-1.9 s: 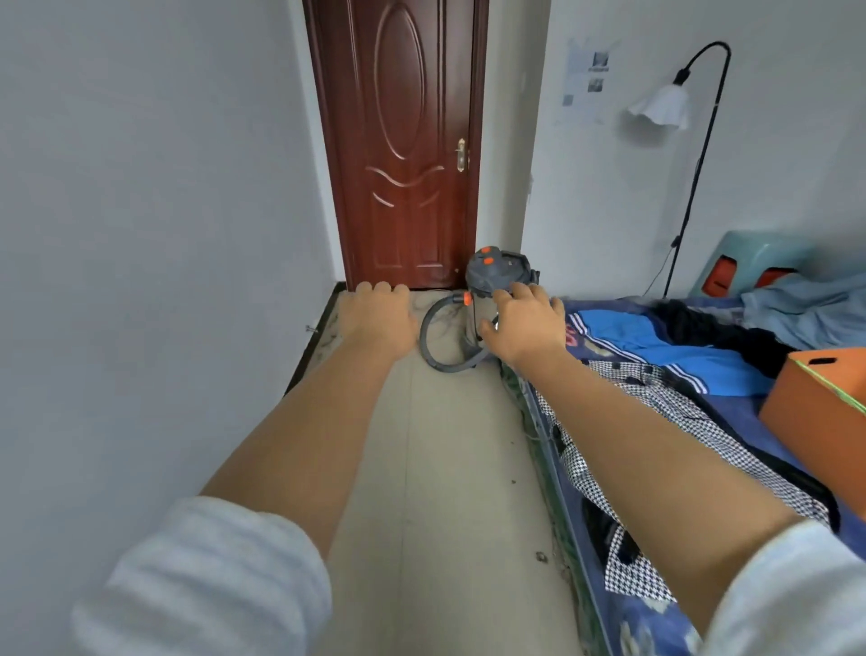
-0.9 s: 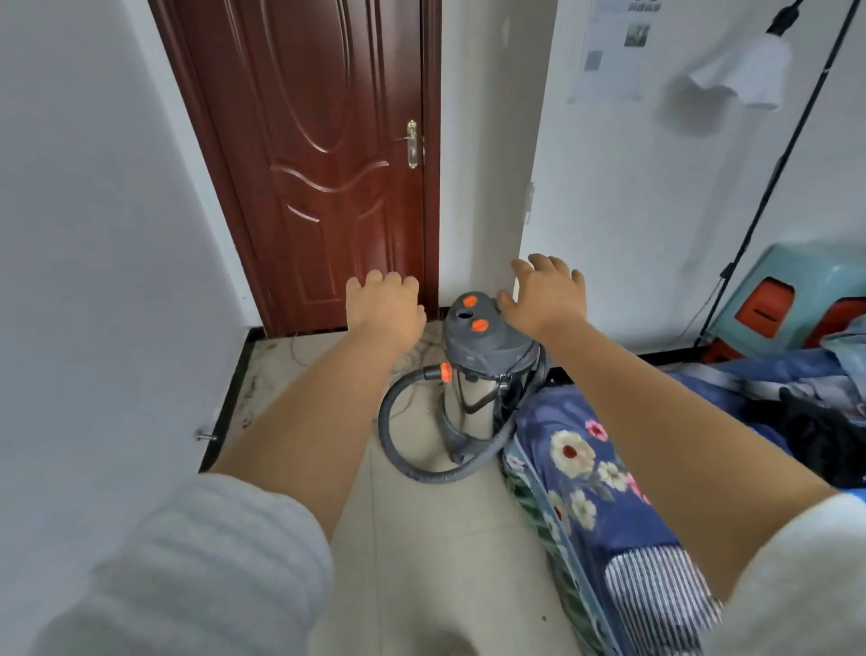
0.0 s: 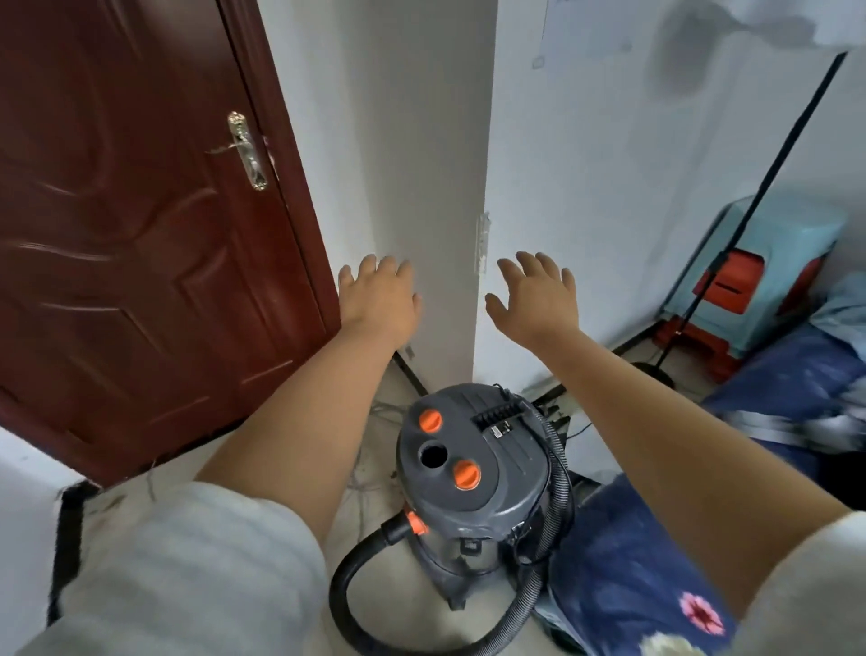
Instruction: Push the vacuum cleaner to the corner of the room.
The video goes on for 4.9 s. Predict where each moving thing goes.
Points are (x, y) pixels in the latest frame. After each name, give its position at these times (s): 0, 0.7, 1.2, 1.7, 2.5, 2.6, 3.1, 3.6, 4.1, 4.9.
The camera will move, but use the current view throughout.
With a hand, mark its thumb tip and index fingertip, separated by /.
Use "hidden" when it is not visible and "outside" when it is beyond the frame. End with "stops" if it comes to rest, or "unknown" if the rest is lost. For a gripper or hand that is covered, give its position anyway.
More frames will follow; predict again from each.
gray canister vacuum cleaner: (474, 480) (474, 480) (476, 457) (445, 469) (359, 589) (347, 620) outside outside outside outside
left hand: (415, 286)/(404, 260) (434, 390)/(446, 374) (442, 430)/(452, 418) (404, 430)/(420, 417) (312, 532)/(338, 526) (302, 561)/(330, 556) outside outside outside outside
right hand: (491, 292)/(503, 257) (470, 434)/(492, 422) (469, 456)/(491, 456) (418, 466)/(440, 470) (295, 598)/(319, 614) (279, 633)/(300, 650) outside outside outside outside

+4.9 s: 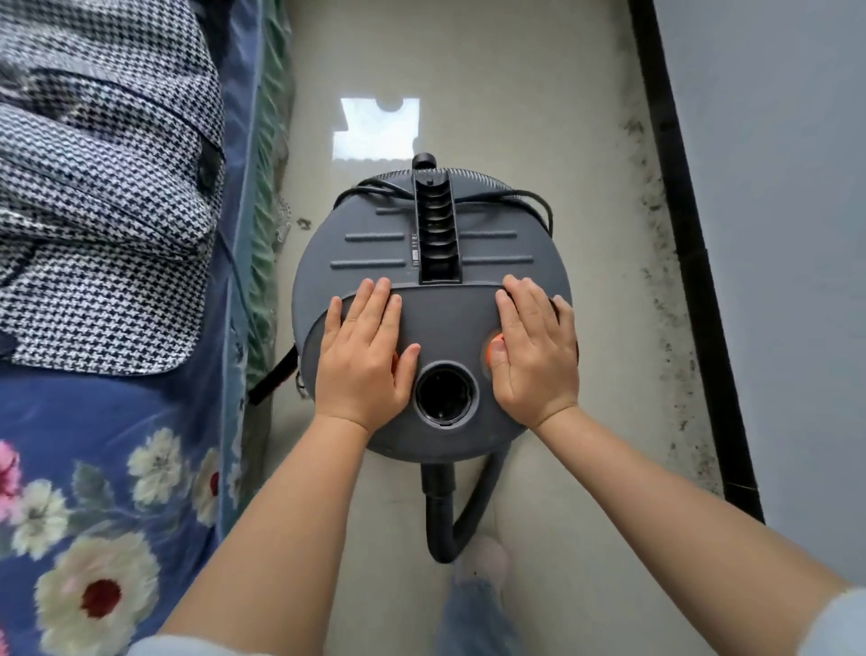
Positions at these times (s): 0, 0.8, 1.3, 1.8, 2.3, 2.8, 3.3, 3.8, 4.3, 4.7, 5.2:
gray canister vacuum cleaner: (436, 314) (414, 60) outside outside outside outside outside outside outside outside outside
black power cord with plug: (494, 196) (494, 196) (494, 196) (494, 196) (494, 196) (494, 196) (494, 196) outside outside outside outside
left hand: (409, 328)/(384, 292) (391, 37)/(368, 13) outside outside outside outside outside outside outside outside outside
right hand: (499, 335)/(506, 287) (466, 34)/(473, 2) outside outside outside outside outside outside outside outside outside

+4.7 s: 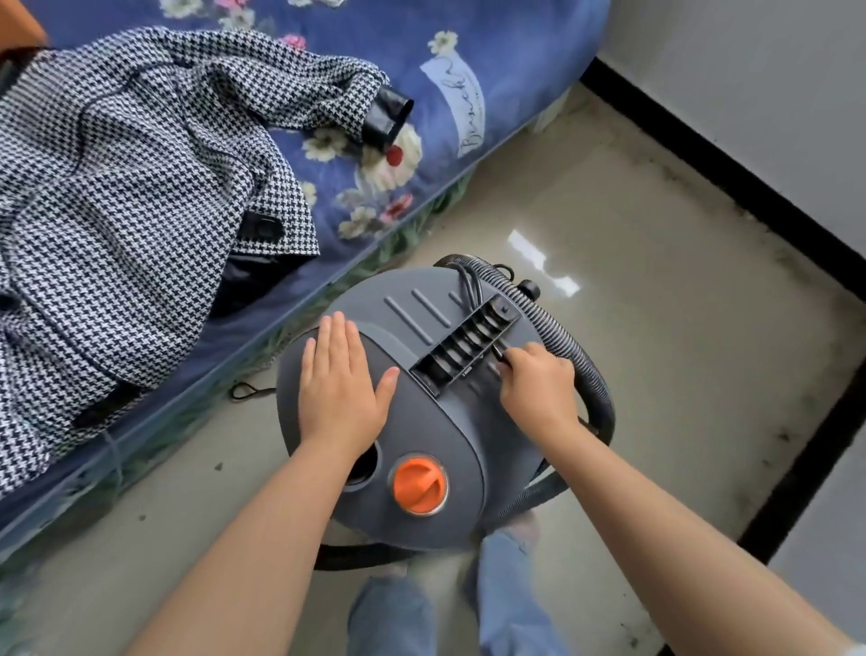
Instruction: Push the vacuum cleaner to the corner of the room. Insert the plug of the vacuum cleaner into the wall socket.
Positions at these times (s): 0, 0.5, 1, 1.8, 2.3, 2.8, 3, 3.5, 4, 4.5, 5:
gray canister vacuum cleaner: (422, 406) (417, 400) (413, 403) (420, 402) (410, 387) (414, 407) stops
black power cord with plug: (503, 354) (571, 398) (502, 336) (498, 363) (420, 298) (363, 237) (316, 176) (324, 268) (393, 497) outside outside
left hand: (392, 358)/(340, 311) (394, 377)/(349, 314) (393, 377)/(350, 315) (458, 285)/(498, 269) (360, 252)/(362, 245) (198, 177)/(206, 188) (133, 170)/(140, 194) (47, 334)/(64, 348) outside unknown
right hand: (506, 353)/(509, 361) (579, 420)/(574, 428) (495, 360)/(507, 347) (505, 417)/(509, 403) (477, 319)/(493, 313) (325, 234)/(337, 249) (253, 131)/(258, 143) (208, 380)/(232, 369) outside unknown

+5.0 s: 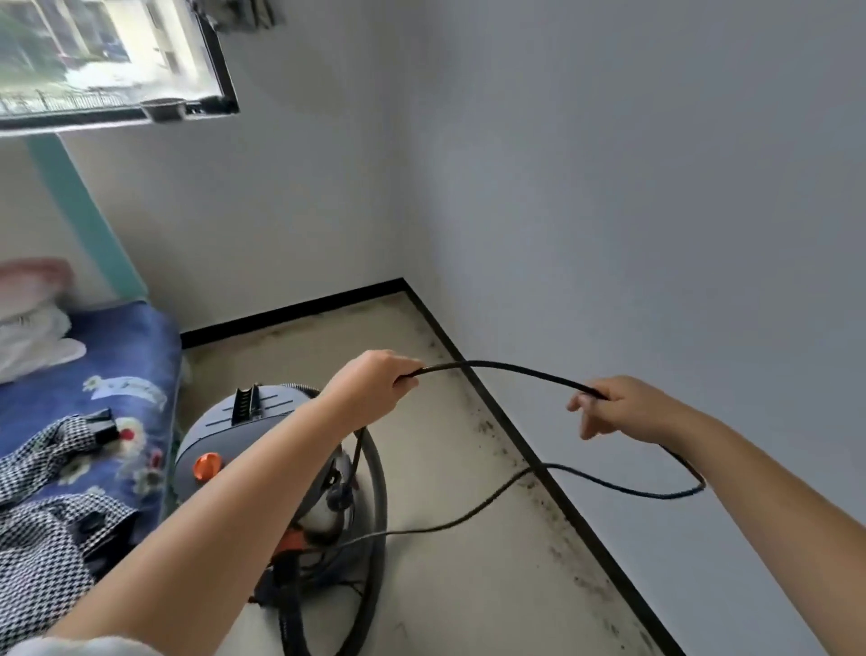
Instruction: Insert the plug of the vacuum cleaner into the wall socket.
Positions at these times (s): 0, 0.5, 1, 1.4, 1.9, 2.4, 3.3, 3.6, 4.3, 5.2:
black power cord with plug: (494, 365) (465, 251) (421, 232) (413, 229) (409, 164) (398, 171) (405, 252) (412, 254) (379, 261) (385, 276)
left hand: (415, 370)/(424, 356) (404, 267)/(398, 282) (382, 225)/(385, 233) (376, 226)/(377, 230) (378, 176)/(380, 177) (366, 178)/(369, 179) (377, 251)/(382, 256) (378, 267)/(380, 273) (369, 261)/(370, 256) (388, 268)/(386, 269)
right hand: (576, 395)/(568, 414) (521, 264)/(515, 272) (451, 249)/(454, 257) (440, 231)/(446, 237) (434, 151)/(437, 154) (420, 166)/(423, 170) (424, 253)/(426, 258) (417, 254)/(419, 260) (395, 267)/(396, 271) (388, 282)/(387, 287)

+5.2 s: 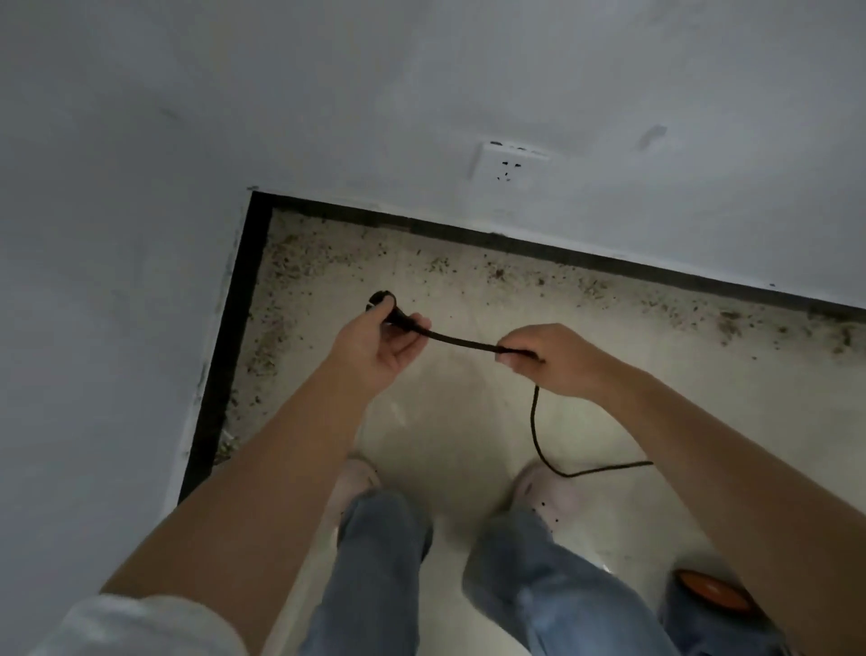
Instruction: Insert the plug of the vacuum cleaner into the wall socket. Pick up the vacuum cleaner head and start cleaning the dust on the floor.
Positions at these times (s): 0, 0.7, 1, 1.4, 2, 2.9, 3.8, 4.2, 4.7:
black power cord with plug: (447, 338) (490, 211) (518, 195) (516, 183) (510, 173) outside stops
left hand: (395, 294)/(408, 307) (459, 210)/(463, 219) (448, 190)/(437, 145) (460, 138)/(482, 97) (460, 137)/(483, 112) (469, 175)/(494, 136) unknown
right hand: (496, 351)/(490, 355) (499, 214)/(494, 222) (523, 202)/(519, 205) (510, 190)/(518, 202) (505, 174)/(505, 199) (543, 191)/(556, 171) unknown

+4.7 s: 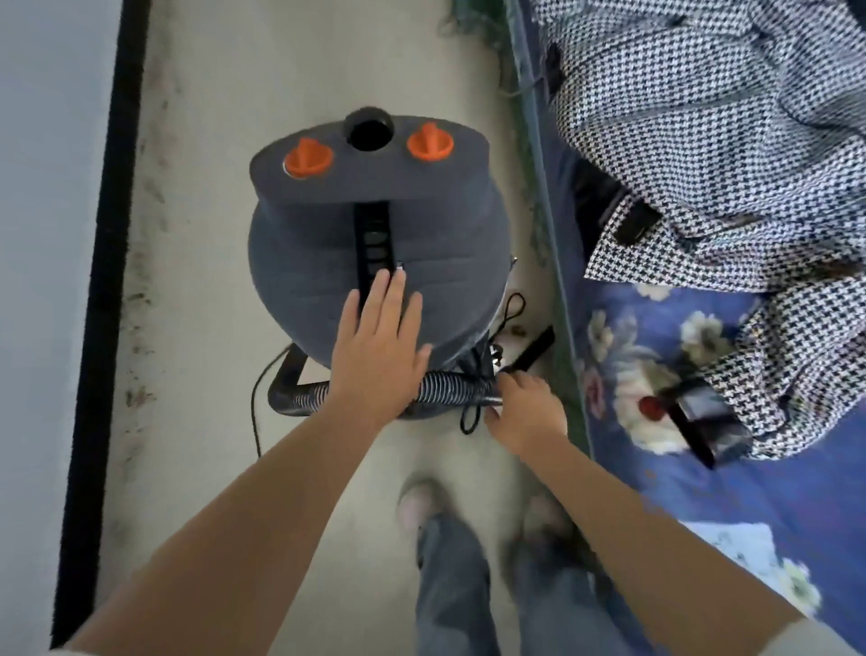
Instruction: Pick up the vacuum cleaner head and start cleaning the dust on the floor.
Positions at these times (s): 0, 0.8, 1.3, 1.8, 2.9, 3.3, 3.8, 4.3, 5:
ribbed vacuum hose with black and orange nozzle: (453, 390) (439, 381) (375, 336) (460, 279) (266, 286) (318, 289) (330, 289) (335, 298) (213, 479)
left hand: (422, 340)/(400, 300) (412, 400)/(399, 341) (287, 372)/(260, 334) (265, 379)/(259, 336) (219, 235)/(207, 257) (306, 223)/(288, 236) (327, 230)/(307, 256) (324, 239)/(289, 276) (88, 511)/(112, 533)
right hand: (487, 399)/(496, 366) (481, 413)/(500, 372) (462, 316)/(489, 309) (406, 280)/(477, 214) (409, 284)/(415, 251) (428, 133)/(427, 136) (427, 142)/(398, 135) (412, 131)/(411, 129) (324, 387)/(316, 389)

